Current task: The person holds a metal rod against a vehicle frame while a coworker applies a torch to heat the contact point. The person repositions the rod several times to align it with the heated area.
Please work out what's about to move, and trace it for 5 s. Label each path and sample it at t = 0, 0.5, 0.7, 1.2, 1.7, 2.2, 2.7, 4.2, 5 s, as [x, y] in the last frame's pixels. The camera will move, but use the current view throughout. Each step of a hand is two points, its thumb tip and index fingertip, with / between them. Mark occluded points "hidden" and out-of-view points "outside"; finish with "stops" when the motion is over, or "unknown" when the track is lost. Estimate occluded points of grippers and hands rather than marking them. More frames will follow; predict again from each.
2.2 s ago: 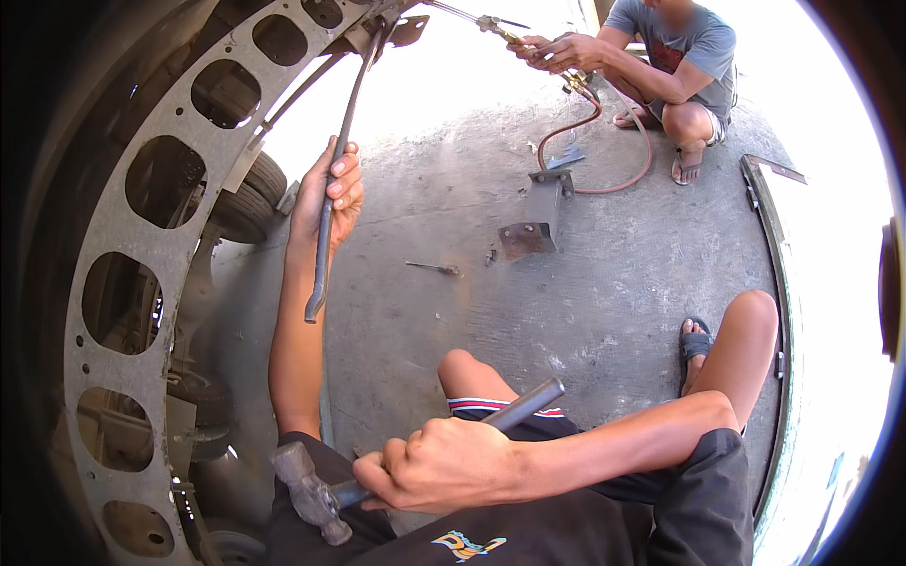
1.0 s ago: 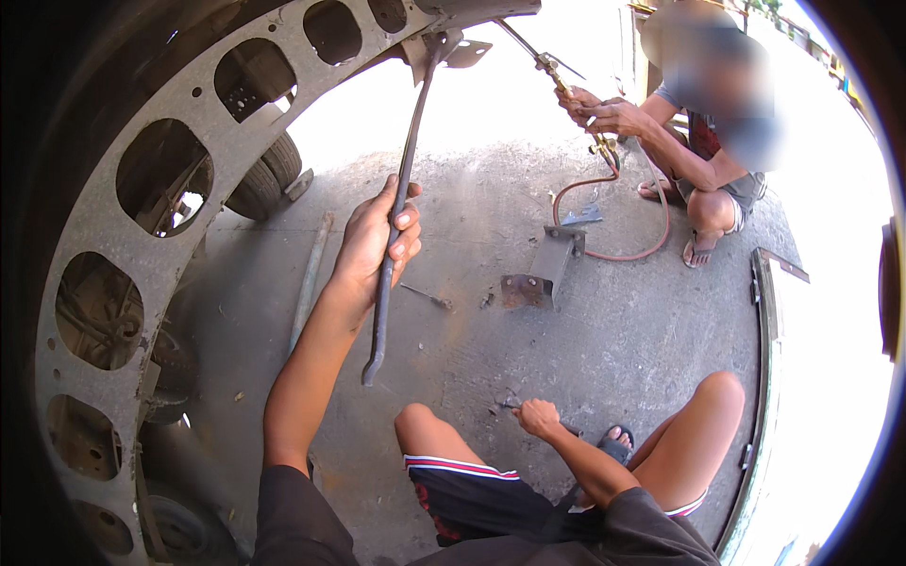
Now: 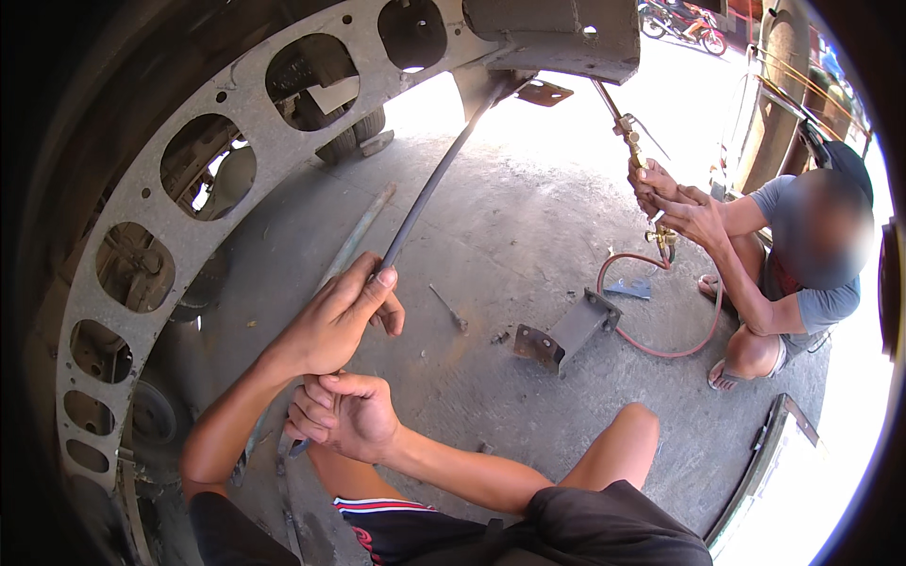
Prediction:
long steel pry bar: [392, 255] [403, 253] [422, 257] [410, 251] [396, 263] [385, 295] [370, 279] [300, 293] [311, 262]
ball-peen hammer: [504, 471] [504, 471] [504, 471] [504, 471] [504, 471] [504, 471] [504, 471] [352, 512] [234, 548]
left hand: [387, 269]/[390, 294] [413, 269]/[399, 300] [432, 276]/[416, 311] [399, 272]/[401, 308] [396, 260]/[403, 295] [378, 316]/[382, 341] [365, 289]/[373, 319] [317, 236]/[353, 234] [334, 211]/[368, 212]
right hand: [328, 360]/[328, 402] [370, 358]/[354, 418] [391, 367]/[377, 428] [367, 362]/[341, 420] [364, 364]/[332, 433] [357, 390]/[331, 439] [337, 372]/[299, 427] [337, 513]/[337, 490] [203, 500]/[205, 494]

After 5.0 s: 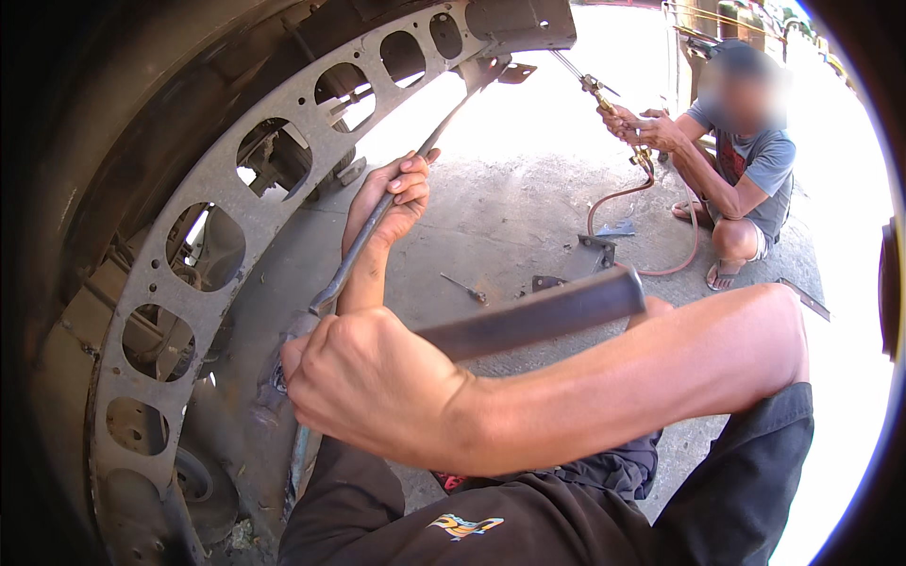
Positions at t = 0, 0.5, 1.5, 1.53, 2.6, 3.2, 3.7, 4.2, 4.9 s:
long steel pry bar: [389, 198] [383, 187] hidden hidden hidden [369, 196] [391, 183] [430, 181] [480, 193]
ball-peen hammer: [425, 347] [378, 428] [142, 266] [134, 291] [76, 465] [484, 327] [569, 394] [580, 375] [580, 375]
left hand: [407, 154]/[433, 151] [403, 153]/[428, 147] [416, 150]/[440, 148] [407, 149]/[431, 147] [396, 160]/[417, 158] [385, 159]/[407, 157] [382, 187]/[405, 196] [421, 193]/[429, 212] [483, 216]/[496, 225]
right hand: [328, 401]/[338, 381] [311, 455]/[319, 460] [267, 425]/[255, 393] [260, 423]/[248, 393] [193, 459]/[184, 385] [452, 378]/[475, 333] [551, 409]/[552, 403] [370, 301]/[353, 322] [474, 328]/[483, 340]

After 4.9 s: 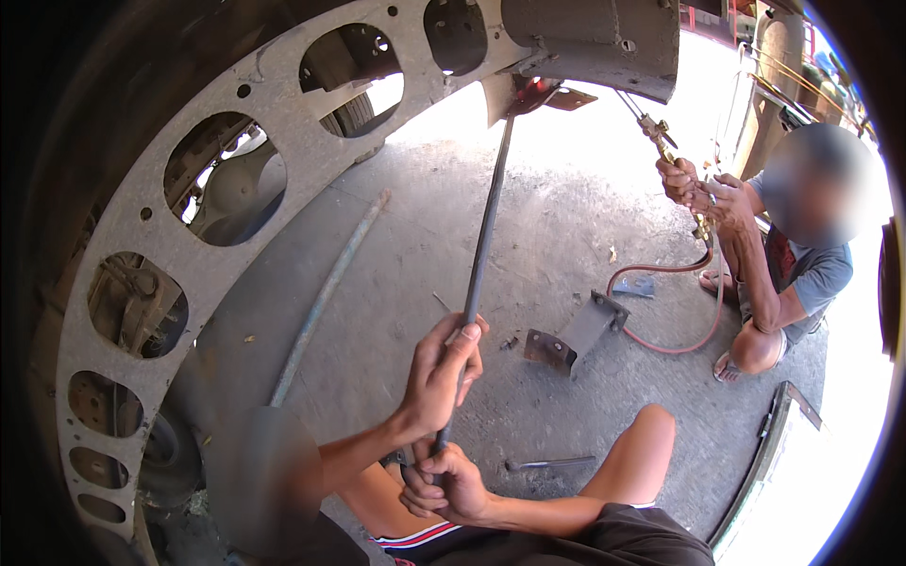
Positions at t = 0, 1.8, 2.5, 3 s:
long steel pry bar: [476, 283] [440, 311] [420, 276] [437, 314]
left hand: [470, 325]/[487, 332] [441, 337]/[454, 335] [407, 299]/[432, 297] [444, 271]/[478, 292]
right hand: [426, 462]/[434, 472] [373, 444]/[390, 447] [335, 404]/[353, 411] [342, 410]/[353, 468]

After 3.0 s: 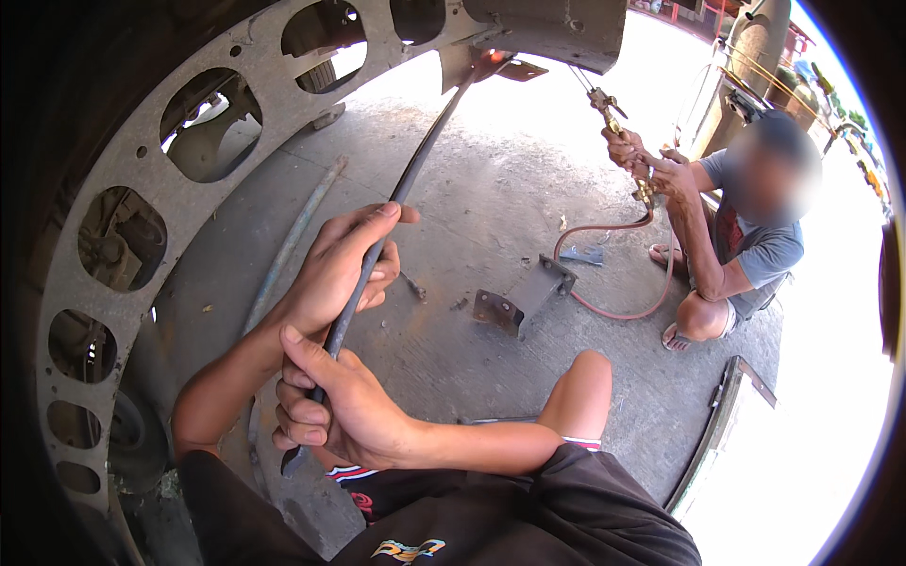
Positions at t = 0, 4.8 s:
long steel pry bar: [379, 241] [669, 44]
left hand: [387, 205]/[417, 228] [728, 87]/[715, 71]

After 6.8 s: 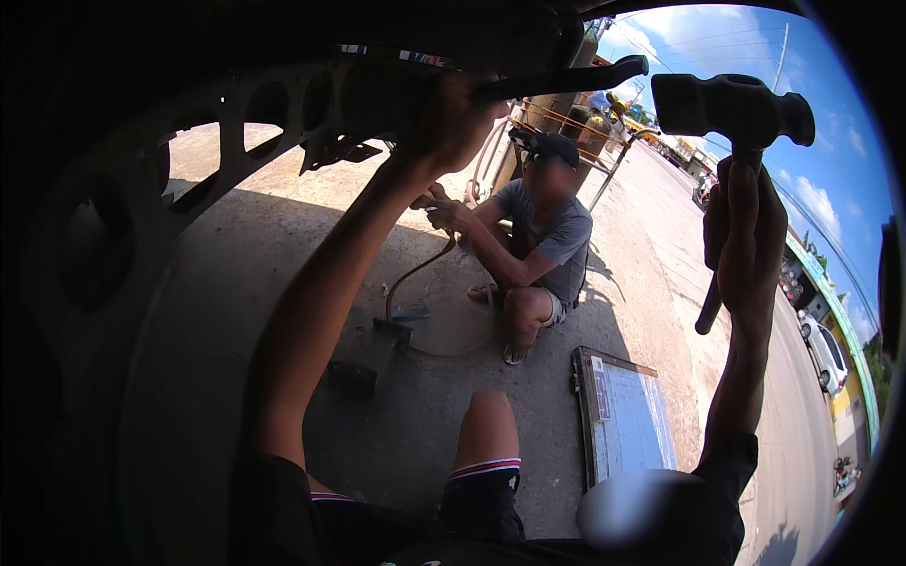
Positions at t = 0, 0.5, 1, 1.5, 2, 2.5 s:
long steel pry bar: [481, 95] [497, 85] [486, 90] [469, 84] stops
ball-peen hammer: [739, 198] [840, 234] [721, 184] [750, 186] [792, 238] hidden
left hand: [506, 108]/[493, 105] [510, 96]/[495, 106] [511, 93]/[498, 112] [517, 89]/[503, 91] [509, 76]/[496, 82] [496, 71]/[485, 74]
right hand: [769, 173]/[735, 182] [853, 196]/[811, 193] [773, 166]/[745, 187] [785, 155]/[758, 163] [820, 170]/[795, 165] unknown

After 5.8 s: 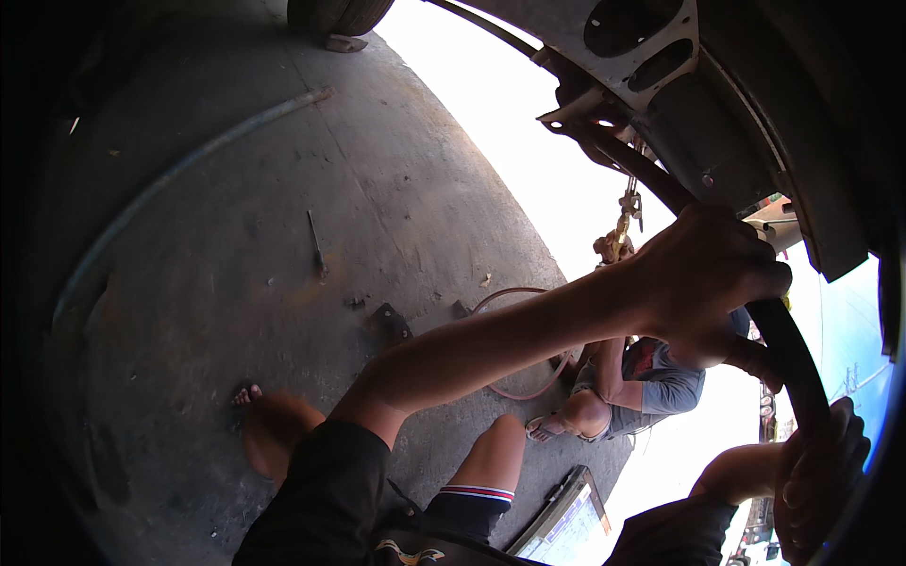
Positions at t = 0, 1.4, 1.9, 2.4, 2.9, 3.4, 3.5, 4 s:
long steel pry bar: [743, 276] [727, 296] [714, 360] [656, 308] [652, 318] [683, 339] [639, 341] [644, 330]
left hand: [757, 393]/[740, 295] [731, 421]/[733, 322] [721, 481]/[734, 372] [688, 457]/[679, 428] [692, 453]/[674, 427] [664, 280]/[662, 232] [624, 264]/[601, 235] [620, 294]/[646, 318]
right hand: [824, 438]/[803, 486] outside/[757, 548] outside outside/[644, 563] outside outside/[669, 557] outside/[615, 563] outside/[598, 558]

